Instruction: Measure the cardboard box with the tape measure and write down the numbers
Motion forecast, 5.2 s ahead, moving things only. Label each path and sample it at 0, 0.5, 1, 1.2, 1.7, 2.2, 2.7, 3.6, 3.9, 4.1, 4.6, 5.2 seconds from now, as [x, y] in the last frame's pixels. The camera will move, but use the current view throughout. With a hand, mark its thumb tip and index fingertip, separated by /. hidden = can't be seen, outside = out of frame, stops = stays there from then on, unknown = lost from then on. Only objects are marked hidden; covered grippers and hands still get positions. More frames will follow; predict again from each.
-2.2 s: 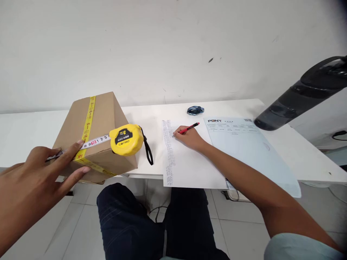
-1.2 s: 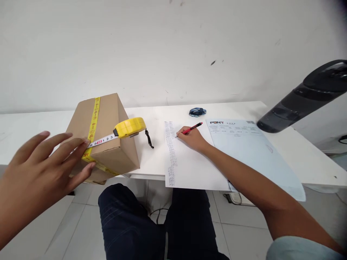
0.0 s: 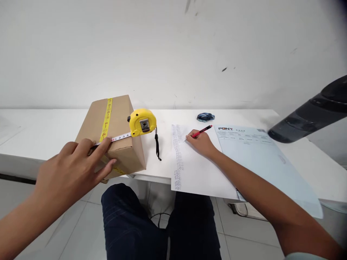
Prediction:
cardboard box with yellow tape: [113, 134] [113, 134] [113, 134] [113, 134] [113, 134] [113, 134] [113, 134] [113, 142] [113, 145] [112, 145] [115, 144] [95, 147]
yellow tape measure: [142, 122] [143, 126] [142, 127] [172, 118] [259, 102] [250, 108] [211, 108] [108, 139] [99, 142] [96, 142] [122, 127] [146, 140]
red and black pen: [200, 132] [183, 143] [177, 155] stops
left hand: [109, 160]/[107, 141] [116, 159]/[108, 144] [112, 163]/[103, 152] [110, 163]/[100, 158] [111, 161]/[100, 154] [113, 159]/[100, 149] [113, 158]/[100, 150] [115, 165]/[100, 141] [101, 163]/[86, 144] [86, 163]/[74, 145] [106, 166]/[94, 149] [60, 179]/[53, 172]
right hand: [186, 137]/[188, 140] [184, 134]/[178, 123] [138, 132]/[145, 106] [166, 125]/[169, 105] [256, 101]/[268, 94] [250, 106]/[257, 100] [213, 108]/[217, 97] [106, 149]/[106, 128] [97, 154]/[100, 134] [96, 152]/[98, 134] [117, 137]/[128, 117] [149, 133]/[148, 139]

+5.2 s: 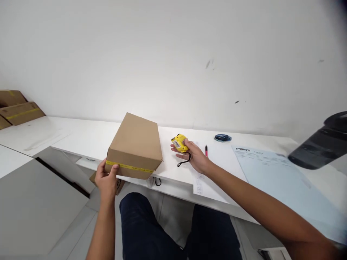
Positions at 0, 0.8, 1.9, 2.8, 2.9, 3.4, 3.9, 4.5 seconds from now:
cardboard box with yellow tape: [136, 146] [157, 150] stops
yellow tape measure: [180, 143] [175, 191] [198, 150] [169, 125] [168, 126] [171, 116] [163, 114] [163, 113]
left hand: [114, 162]/[107, 158] [160, 200]/[162, 194] [131, 168]/[134, 157] [180, 152]/[176, 153] [180, 153]/[177, 155] [174, 193]/[176, 192] [171, 163]/[172, 163] [169, 163]/[170, 163]
right hand: [184, 137]/[180, 143] [178, 200]/[169, 172] [201, 155]/[197, 138] [163, 122]/[166, 119] [160, 131]/[164, 120] [168, 112]/[168, 113] [162, 110]/[163, 112] [161, 107]/[165, 106]

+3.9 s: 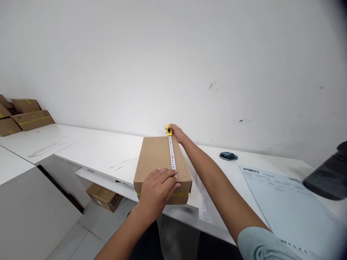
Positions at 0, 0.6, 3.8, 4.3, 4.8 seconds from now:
yellow tape measure: [169, 130] [169, 129] [206, 258] stops
right hand: [167, 125]/[168, 127] [167, 122]/[171, 122] [202, 232]/[197, 245] unknown

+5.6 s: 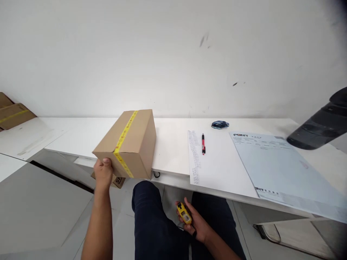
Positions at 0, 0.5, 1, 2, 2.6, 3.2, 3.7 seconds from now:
cardboard box with yellow tape: [128, 143] [140, 142] [140, 142] [140, 142] [140, 142] [140, 142] [141, 138]
yellow tape measure: [184, 214] [179, 204] [197, 153] [174, 128] [170, 126] stops
red and black pen: [203, 144] [203, 144] [203, 144] [203, 144] [203, 144] [203, 144] [198, 131]
left hand: [104, 160]/[109, 159] [174, 233]/[171, 207] [95, 180]/[90, 177] [124, 160]/[120, 148] [125, 159]/[120, 147] [126, 158]/[120, 146] [126, 157]/[118, 144]
right hand: [181, 198]/[176, 205] [181, 217]/[178, 189] [195, 162]/[202, 143] [172, 134]/[172, 115] [166, 120]/[166, 121] [208, 133]/[199, 126] [204, 135]/[198, 134]

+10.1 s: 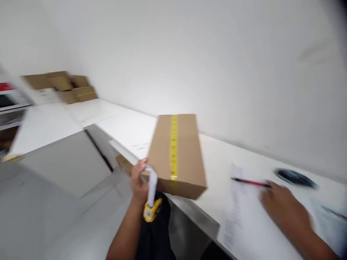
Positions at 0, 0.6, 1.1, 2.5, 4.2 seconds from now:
cardboard box with yellow tape: hidden [177, 154] [182, 150] [175, 158] [177, 162]
yellow tape measure: hidden [157, 193] [158, 185] [255, 164] [182, 175]
red and black pen: [252, 183] [246, 180] [267, 193] stops
right hand: [262, 188]/[259, 175] [240, 181]/[234, 169] [153, 201]/[141, 199] [256, 166]/[249, 157] [179, 185]/[194, 173]

